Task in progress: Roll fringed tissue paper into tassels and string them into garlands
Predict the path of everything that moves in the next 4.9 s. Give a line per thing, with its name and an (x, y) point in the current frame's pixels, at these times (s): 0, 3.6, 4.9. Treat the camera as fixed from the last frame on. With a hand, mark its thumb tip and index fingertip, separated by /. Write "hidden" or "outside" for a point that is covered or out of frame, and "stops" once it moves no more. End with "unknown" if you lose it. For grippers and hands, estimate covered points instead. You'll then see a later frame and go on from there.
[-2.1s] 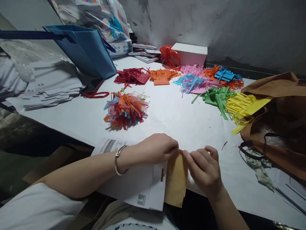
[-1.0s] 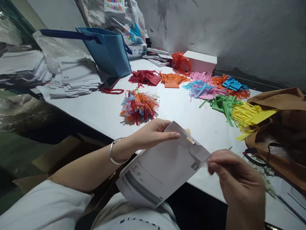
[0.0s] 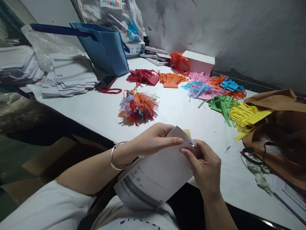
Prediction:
white printed garland package: (156, 171) (222, 156) (211, 174)
folded tan sticker sheet: (187, 134) (181, 106) (181, 106)
multicolored bunch of tissue tassels: (138, 107) outside (241, 212)
left hand: (186, 143)/(186, 146) (234, 206)/(250, 194) (199, 139)/(196, 122)
right hand: (184, 150)/(188, 145) outside (232, 213)/(220, 199)

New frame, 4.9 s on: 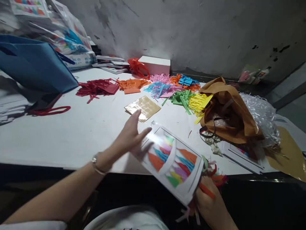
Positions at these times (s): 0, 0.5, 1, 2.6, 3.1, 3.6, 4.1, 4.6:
white printed garland package: (170, 161) (166, 211) (152, 172) (139, 175) (137, 174) (195, 117) (204, 109) (148, 154)
multicolored bunch of tissue tassels: (208, 182) hidden hidden (139, 159) (138, 160) hidden hidden hidden
left hand: (152, 134)/(149, 120) (139, 197)/(149, 178) (122, 177)/(132, 165) (117, 176)/(105, 152) (114, 172)/(110, 158) (99, 155)/(97, 139) (104, 150)/(103, 136) unknown

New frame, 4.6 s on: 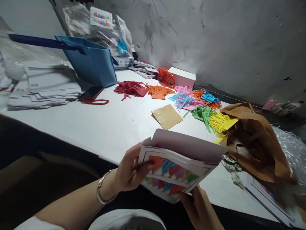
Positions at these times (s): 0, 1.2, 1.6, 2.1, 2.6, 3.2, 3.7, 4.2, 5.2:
white printed garland package: (177, 165) (161, 183) (163, 188) (161, 186) (162, 186) (162, 185) (163, 184) (161, 185) (148, 181)
right hand: (184, 192)/(185, 177) (180, 204)/(185, 190) (177, 187)/(179, 179) (178, 189)/(174, 189) (179, 186)/(175, 174) (182, 185)/(174, 174) (180, 184)/(169, 174) (183, 192)/(172, 181) (168, 181)/(164, 168)

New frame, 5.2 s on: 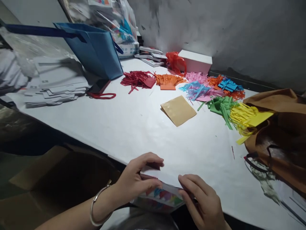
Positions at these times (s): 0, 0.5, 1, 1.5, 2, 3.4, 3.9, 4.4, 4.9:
white printed garland package: (161, 192) (154, 170) (146, 167) (161, 193) hidden (171, 203) stops
folded tan sticker sheet: (178, 111) (175, 110) (174, 126) (190, 166) hidden (185, 173) (179, 172) (182, 176) (180, 174)
left hand: (162, 182)/(163, 165) (144, 174)/(142, 171) (135, 142)/(137, 131) (166, 147)/(161, 157) unknown
right hand: (185, 192)/(179, 177) (177, 110)/(176, 104) (179, 113)/(178, 114) (215, 158)/(215, 137) (208, 164)/(216, 150) (180, 164)/(178, 160) (179, 166)/(179, 162) (179, 162)/(177, 165) (180, 161)/(177, 162)

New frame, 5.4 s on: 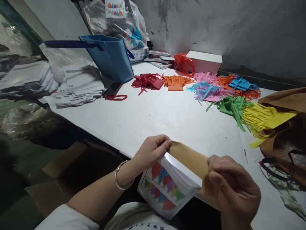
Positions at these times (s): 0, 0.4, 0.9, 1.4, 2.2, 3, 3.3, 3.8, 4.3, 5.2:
white printed garland package: (166, 185) (174, 196) (164, 180) (170, 192) (175, 195) (172, 194) (174, 194) (183, 199) (188, 198) (181, 197)
folded tan sticker sheet: (194, 165) (185, 168) (192, 148) (192, 134) stops
left hand: (173, 144)/(171, 154) (179, 153)/(177, 163) (171, 134)/(170, 130) (173, 173)/(179, 167) (173, 194)/(177, 163) (179, 216)/(177, 167) (178, 221)/(180, 173) (176, 200)/(177, 189) (180, 191)/(180, 188) (178, 188)/(179, 186)
right hand: (205, 170)/(207, 168) (190, 158)/(182, 150) (206, 168)/(213, 153) (193, 177)/(210, 153) (198, 187)/(206, 162) (182, 192)/(173, 167) (184, 195)/(174, 170) (197, 198)/(193, 178) (211, 195)/(213, 186) (201, 191)/(196, 193)

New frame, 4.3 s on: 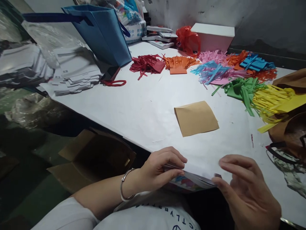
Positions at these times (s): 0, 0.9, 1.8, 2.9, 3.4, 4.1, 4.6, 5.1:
white printed garland package: (190, 179) (184, 177) (182, 176) outside (173, 31) stops
folded tan sticker sheet: (196, 118) (196, 118) (196, 118) (196, 118) (205, 114) (225, 77) stops
yellow fringed tissue stack: (275, 101) (275, 101) (275, 101) (275, 101) (275, 101) (275, 101) (282, 98) (264, 120)
left hand: (183, 173)/(183, 170) (181, 170)/(182, 168) (179, 161)/(178, 156) (154, 26)/(160, 37) (198, 117)/(205, 104) (259, 109)/(264, 104) (293, 88)/(283, 96) (294, 116)/(280, 113)
right hand: (215, 177)/(218, 169) (204, 172)/(199, 175) (206, 172)/(206, 160) unknown

